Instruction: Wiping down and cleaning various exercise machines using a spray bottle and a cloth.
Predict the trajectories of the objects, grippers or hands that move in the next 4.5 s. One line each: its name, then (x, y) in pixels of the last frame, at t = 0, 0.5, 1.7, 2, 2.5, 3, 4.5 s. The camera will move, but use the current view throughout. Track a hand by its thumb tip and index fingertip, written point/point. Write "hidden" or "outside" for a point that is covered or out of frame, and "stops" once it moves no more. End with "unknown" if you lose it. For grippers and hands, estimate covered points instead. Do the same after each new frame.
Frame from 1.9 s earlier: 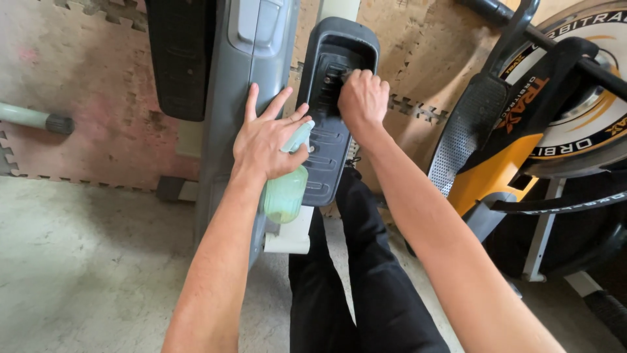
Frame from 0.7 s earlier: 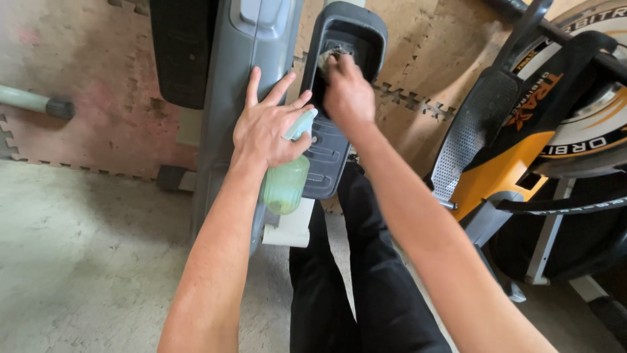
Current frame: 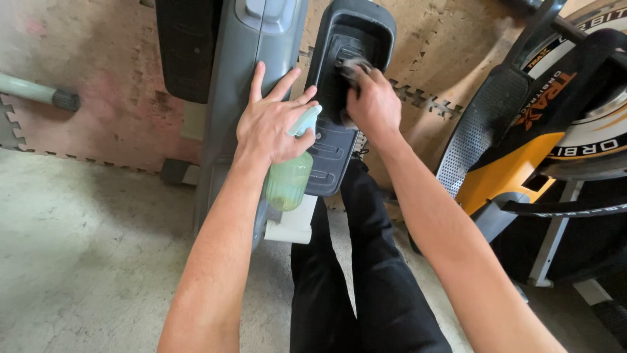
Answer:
gray cleaning cloth: (354, 73) (334, 77) (335, 83) (359, 93) (367, 99) (351, 94) (362, 99)
right hand: (352, 91)/(352, 68) (328, 99)/(332, 74) (334, 100)/(336, 78) (351, 106)/(358, 89) (359, 114)/(360, 94) (347, 111)/(348, 88) (352, 115)/(359, 94)

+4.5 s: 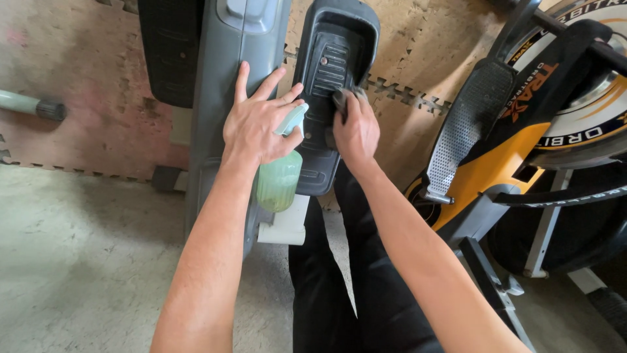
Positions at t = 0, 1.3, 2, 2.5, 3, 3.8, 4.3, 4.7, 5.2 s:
green spray bottle: (279, 176) (278, 176) (280, 176) (281, 176) (287, 205) (267, 223) (266, 217) stops
gray cleaning cloth: (348, 98) (356, 92) (343, 98) (346, 103) (373, 127) (338, 120) (323, 102) (314, 139) (320, 136)
left hand: (297, 131)/(300, 107) (297, 130)/(298, 106) (296, 130)/(300, 107) (297, 129)/(300, 107) (301, 170)/(301, 158) (269, 200)/(267, 167) (272, 194)/(266, 165) (264, 194)/(262, 169) (266, 195)/(264, 169)
right hand: (339, 114)/(345, 93) (354, 107)/(356, 93) (339, 111)/(341, 104) (346, 116)/(348, 107) (373, 128)/(377, 127) (338, 146)/(323, 129) (314, 131)/(303, 115) (319, 160)/(303, 158) (326, 161)/(308, 147)

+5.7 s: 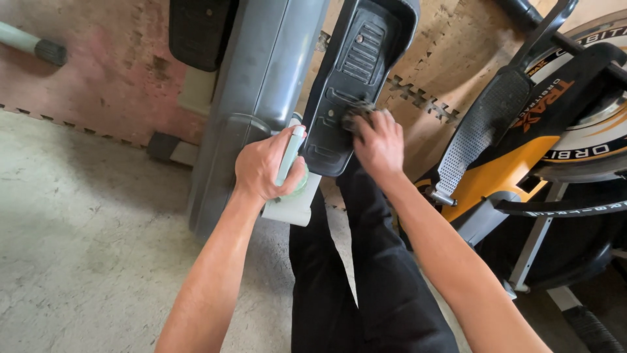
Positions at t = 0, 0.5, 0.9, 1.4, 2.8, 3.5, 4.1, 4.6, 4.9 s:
green spray bottle: (293, 174) (294, 174) (293, 171) (292, 173) (289, 173) (287, 174) (284, 198) (280, 208) (279, 208)
gray cleaning cloth: (359, 116) (338, 102) (379, 108) (349, 100) (333, 127) (327, 115) (342, 118) (334, 133) (353, 152)
left hand: (299, 156)/(300, 129) (298, 156)/(300, 130) (298, 156)/(300, 129) (297, 155)/(299, 128) (295, 156)/(293, 127) (295, 157)/(294, 127) (293, 176)/(294, 147) (287, 184)/(290, 158) (286, 184)/(288, 157)
right hand: (359, 136)/(357, 115) (330, 120)/(330, 100) (376, 120)/(377, 109) (350, 109)/(356, 105) (335, 141)/(338, 131) (329, 129)/(334, 122) (329, 146)/(319, 129) (322, 158)/(311, 146) (348, 186)/(335, 173)

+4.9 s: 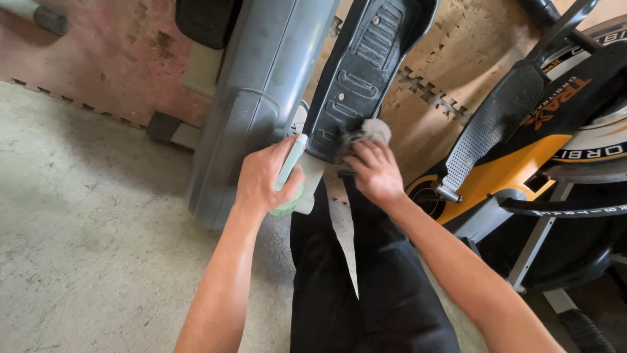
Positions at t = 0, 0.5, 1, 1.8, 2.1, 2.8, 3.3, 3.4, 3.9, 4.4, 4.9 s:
green spray bottle: (288, 188) (289, 185) (291, 184) (292, 183) (293, 182) (296, 180) (321, 171) (327, 172) (343, 172) (345, 177) (373, 141)
gray cleaning cloth: (364, 138) (342, 133) (347, 139) (341, 129) (356, 134) (380, 92) (360, 146) (377, 113) (369, 142) (409, 52) outside
left hand: (297, 164)/(300, 136) (297, 162)/(299, 133) (298, 161)/(301, 133) (298, 163)/(301, 132) (300, 161)/(303, 131) (301, 159)/(310, 131) (331, 159)/(337, 131) (340, 158)/(346, 132) (358, 149)/(361, 121) (362, 146)/(365, 124) (389, 98)/(392, 80)
right hand: (357, 174)/(344, 159) (325, 159)/(314, 143) (354, 155)/(348, 140) (338, 152)/(333, 134) (353, 148)/(354, 135) (389, 112)/(385, 99) (368, 155)/(366, 141) (383, 127)/(379, 113) (367, 154)/(365, 136) (411, 60)/(414, 50) outside

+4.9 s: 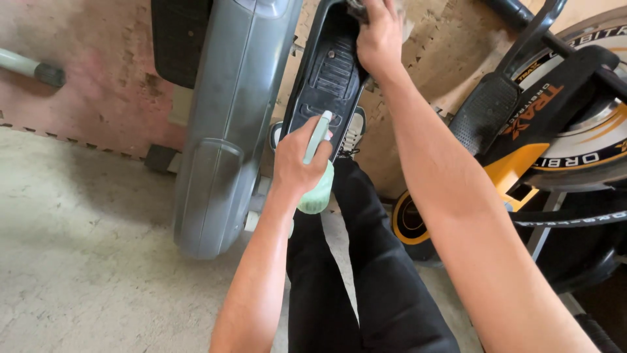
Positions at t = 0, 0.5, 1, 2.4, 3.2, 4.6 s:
green spray bottle: (315, 180) (292, 225) (234, 270) (181, 261) (193, 265) (222, 327)
gray cleaning cloth: (364, 10) (377, 34) (297, 23) (174, 114) (178, 151) (176, 222)
left hand: (325, 141)/(329, 122) (281, 198)/(285, 180) (220, 243)/(222, 217) (156, 222)/(171, 201) (153, 229)/(170, 211) (204, 324)/(200, 310)
right hand: (371, 23)/outside (390, 70)/(367, 32) (317, 58)/(290, 10) (170, 109)/(179, 100) (172, 142)/(182, 136) (181, 226)/(169, 219)

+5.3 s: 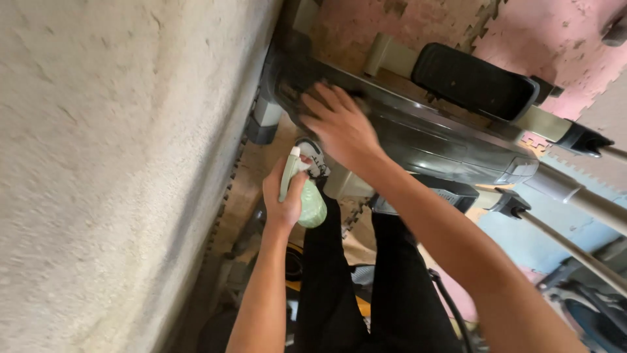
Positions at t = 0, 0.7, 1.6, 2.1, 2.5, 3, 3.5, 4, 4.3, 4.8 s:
green spray bottle: (309, 197) (324, 217) (320, 219) (310, 215) (362, 223) (437, 250) (416, 250) (408, 251) (451, 254) (487, 259)
gray cleaning cloth: (338, 101) (336, 110) (407, 152) (307, 91) (419, 156) (495, 174) (422, 171) (479, 162) (488, 177) (507, 187)
left hand: (300, 172)/(304, 162) (311, 194)/(314, 182) (312, 195)/(316, 181) (296, 189)/(300, 176) (348, 199)/(350, 183) (430, 227)/(431, 212) (407, 228)/(408, 215) (400, 231)/(400, 218) (444, 232)/(443, 221) (482, 236)/(479, 225)
right hand: (327, 129)/(307, 116) (314, 136)/(303, 120) (411, 175)/(376, 166) (298, 127)/(287, 109) (399, 174)/(383, 165) (493, 197)/(469, 191) (427, 189)/(411, 185) (486, 168)/(481, 161) (490, 191)/(485, 181) (509, 190)/(510, 184)

